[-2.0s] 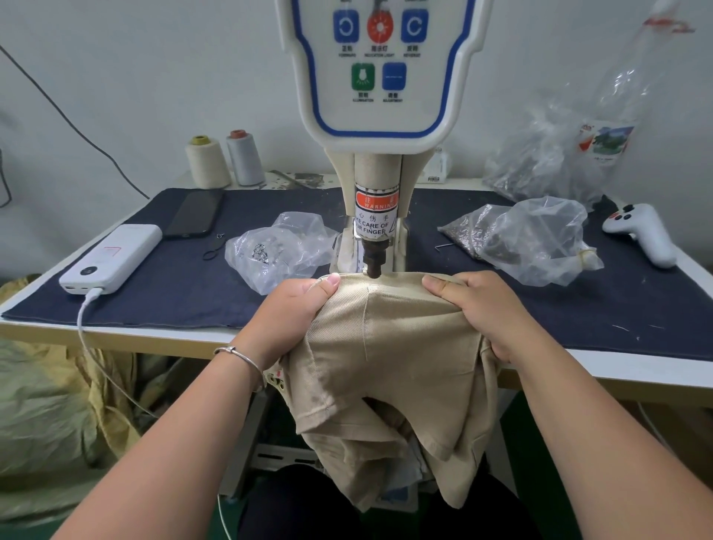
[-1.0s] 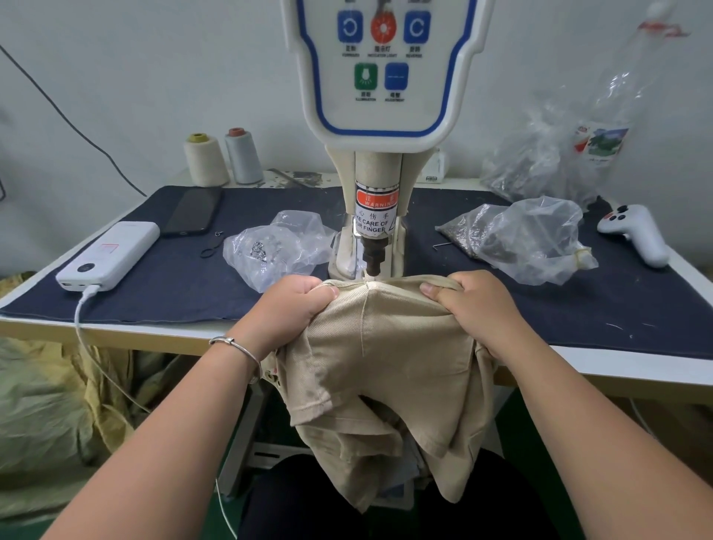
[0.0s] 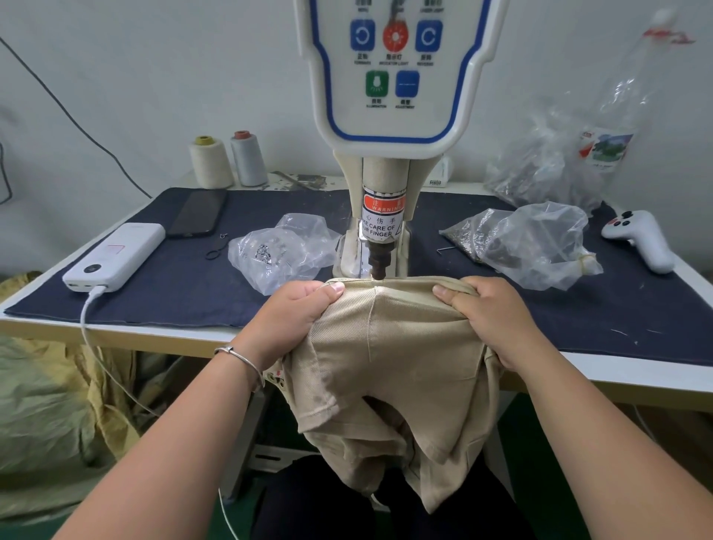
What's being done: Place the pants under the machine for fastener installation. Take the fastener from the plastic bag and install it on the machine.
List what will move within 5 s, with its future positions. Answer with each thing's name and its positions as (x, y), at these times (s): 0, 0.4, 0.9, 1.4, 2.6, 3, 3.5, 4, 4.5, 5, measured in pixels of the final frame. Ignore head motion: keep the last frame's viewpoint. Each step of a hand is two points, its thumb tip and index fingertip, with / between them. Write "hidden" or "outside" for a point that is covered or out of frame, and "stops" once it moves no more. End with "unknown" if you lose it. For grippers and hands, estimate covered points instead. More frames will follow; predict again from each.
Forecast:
beige pants: (388, 376) (387, 373) (387, 374) (387, 374) (388, 376) (387, 372) (391, 443) (408, 504) (445, 507) (411, 474)
left hand: (345, 280)/(319, 317) (341, 277)/(317, 315) (345, 279)/(325, 307) (342, 283)/(321, 310) (345, 290)/(320, 312) (340, 278)/(321, 318) (317, 334)/(322, 365) (293, 386)/(330, 397) (429, 456)/(424, 411) (404, 414)/(388, 429)
right hand: (433, 284)/(460, 310) (435, 275)/(460, 304) (433, 277)/(464, 303) (433, 279)/(464, 302) (430, 288)/(447, 304) (429, 269)/(436, 297) (456, 338)/(429, 366) (511, 386)/(462, 395) (379, 380)/(369, 385) (439, 344)/(446, 328)

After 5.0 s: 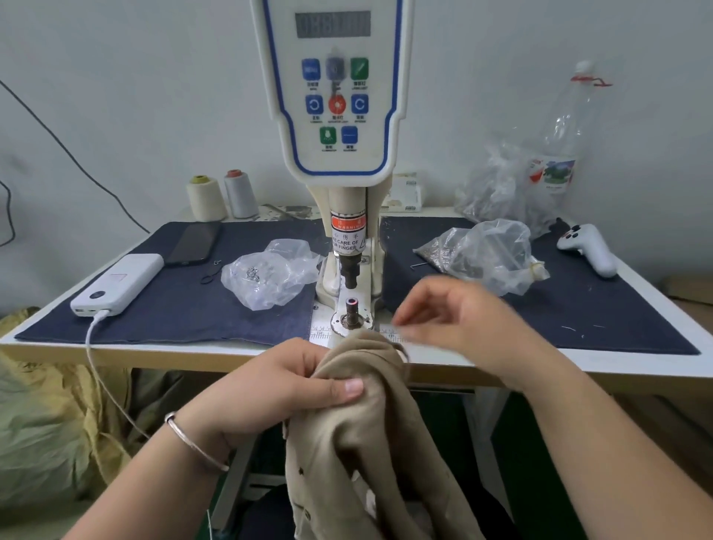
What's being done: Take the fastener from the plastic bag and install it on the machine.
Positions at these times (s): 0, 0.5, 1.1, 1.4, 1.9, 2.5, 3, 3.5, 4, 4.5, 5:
beige pants: (373, 440) (345, 424) (348, 413) (347, 416) (349, 419) (341, 433) (343, 434) (340, 437) stops
small bronze rivet cap: hidden hidden hidden hidden hidden (439, 268) (353, 297) (350, 291) stops
left hand: (364, 388)/(356, 408) (339, 387)/(327, 411) (338, 396)/(340, 410) (342, 394)/(343, 411) (343, 382)/(341, 402) (335, 386)/(340, 406) (336, 387)/(342, 404) (333, 386)/(338, 405) (332, 386)/(341, 403) (330, 386)/(339, 404) (324, 383)/(332, 402)
right hand: (398, 336)/(403, 322) (499, 273)/(484, 282) (469, 271)/(473, 258) (481, 277)/(479, 263) (494, 259)/(486, 267) (439, 269)/(441, 270) (351, 297)/(350, 304) (350, 294)/(346, 298) (356, 293)/(346, 294) (356, 292)/(346, 295) (365, 298)/(344, 293)

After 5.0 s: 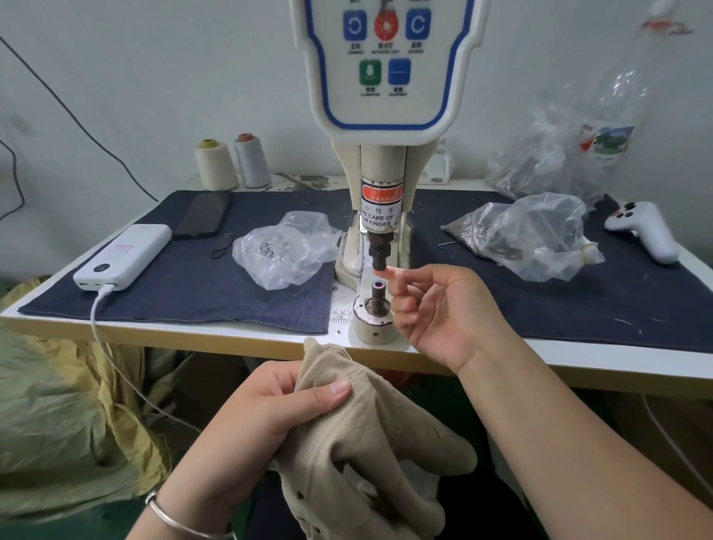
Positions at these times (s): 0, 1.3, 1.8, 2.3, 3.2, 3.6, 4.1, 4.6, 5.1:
beige pants: (365, 445) (241, 390) (240, 393) (241, 393) (240, 392) (241, 393) (245, 403) (294, 409) (304, 403)
small silver rivet back: hidden hidden hidden hidden hidden hidden (221, 225) (414, 298) (380, 274)
left hand: (354, 385)/(360, 402) (227, 323)/(251, 339) (226, 326)/(251, 337) (226, 328)/(252, 339) (230, 324)/(252, 337) (229, 326)/(251, 338) (226, 330)/(250, 347) (276, 349)/(285, 356) (281, 338)/(293, 354)
right hand: (397, 283)/(372, 275) (277, 240)/(276, 233) (281, 246)/(277, 238) (280, 247)/(275, 241) (289, 249)/(278, 248) (287, 248)/(276, 248) (234, 217)/(232, 224) (416, 301)/(413, 300) (381, 275)/(383, 274)

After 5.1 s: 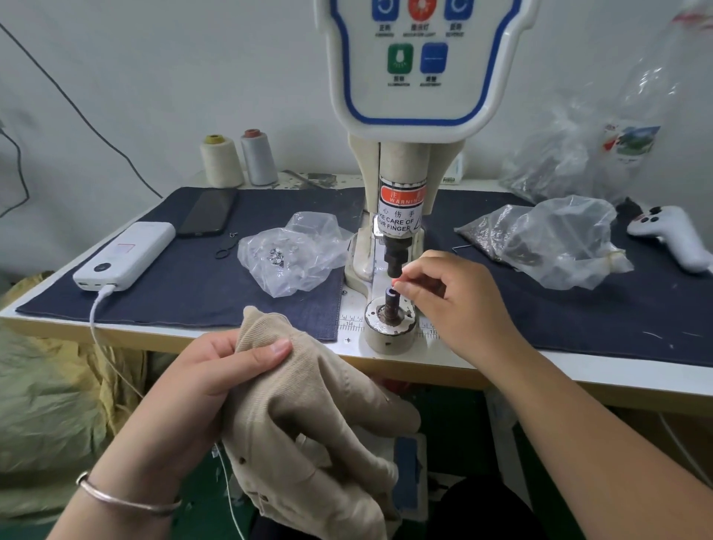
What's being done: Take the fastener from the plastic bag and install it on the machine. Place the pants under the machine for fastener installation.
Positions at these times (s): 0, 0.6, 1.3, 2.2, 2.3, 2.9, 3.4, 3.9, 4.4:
beige pants: (314, 423) (318, 426) (311, 450) outside outside (455, 492) (433, 451) (405, 390) (409, 391)
left hand: (291, 351)/(302, 367) (296, 351)/(307, 367) (296, 380)/(301, 392) (430, 415)/(448, 456) (441, 424)/(442, 461) (379, 382)/(409, 382) (377, 332)/(366, 362) (372, 280)/(366, 306) (366, 302)/(367, 305)
right hand: (395, 281)/(397, 280) (390, 285)/(395, 287) (459, 359)/(471, 375) (497, 471)/(470, 430) (493, 437)/(506, 418) (459, 350)/(438, 374) (443, 326)/(411, 334) (410, 275)/(400, 292) (423, 299)/(402, 298)

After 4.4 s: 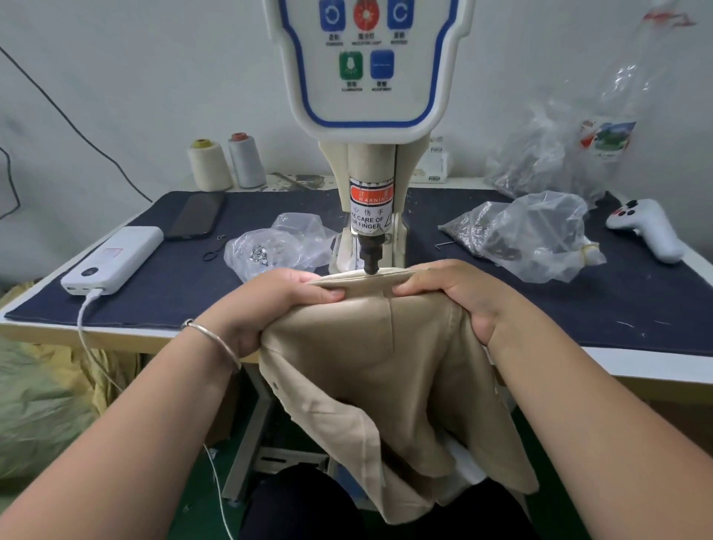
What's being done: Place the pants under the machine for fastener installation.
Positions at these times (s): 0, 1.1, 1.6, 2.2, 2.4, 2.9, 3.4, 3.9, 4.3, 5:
beige pants: (388, 384) (390, 382) (403, 379) (384, 372) (389, 381) (388, 384) (391, 387) stops
left hand: (344, 299)/(348, 302) (334, 290)/(338, 305) (328, 277)/(339, 293) (344, 277)/(352, 283) (338, 278)/(345, 297) (337, 279)/(329, 307) (337, 273)/(325, 315) (331, 279)/(323, 312) (330, 282)/(322, 308) (334, 285)/(328, 302)
right hand: (398, 294)/(383, 294) (412, 281)/(393, 288) (447, 281)/(423, 286) (408, 265)/(404, 269) (402, 259)/(400, 282) (405, 263)/(405, 291) (413, 269)/(415, 286) (412, 271)/(411, 287) (413, 273)/(417, 292) (413, 274)/(418, 295)

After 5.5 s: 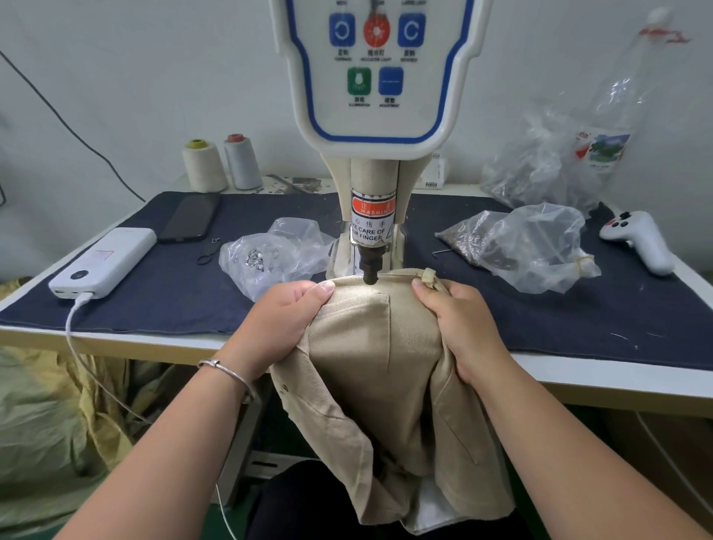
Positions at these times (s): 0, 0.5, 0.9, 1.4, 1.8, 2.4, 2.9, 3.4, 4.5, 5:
beige pants: (381, 395) (378, 395) (381, 396) (380, 397) (379, 396) (379, 397) (381, 399) (381, 435) outside outside
small bronze rivet cap: hidden hidden hidden hidden hidden hidden (369, 295) (375, 343) (490, 462) (570, 476)
left hand: (332, 280)/(306, 318) (323, 273)/(311, 314) (328, 283)/(303, 316) (327, 282)/(307, 310) (325, 283)/(308, 309) (325, 283)/(308, 311) (325, 282)/(309, 311) (325, 319)/(314, 364) (331, 427)/(347, 433) (319, 492)/(371, 425)
right hand: (412, 277)/(415, 303) (409, 272)/(430, 305) (409, 273)/(410, 296) (407, 274)/(413, 297) (411, 274)/(419, 298) (410, 276)/(410, 293) (409, 275)/(411, 296) (412, 310)/(405, 341) (588, 369)/(507, 375) (624, 364)/(536, 366)

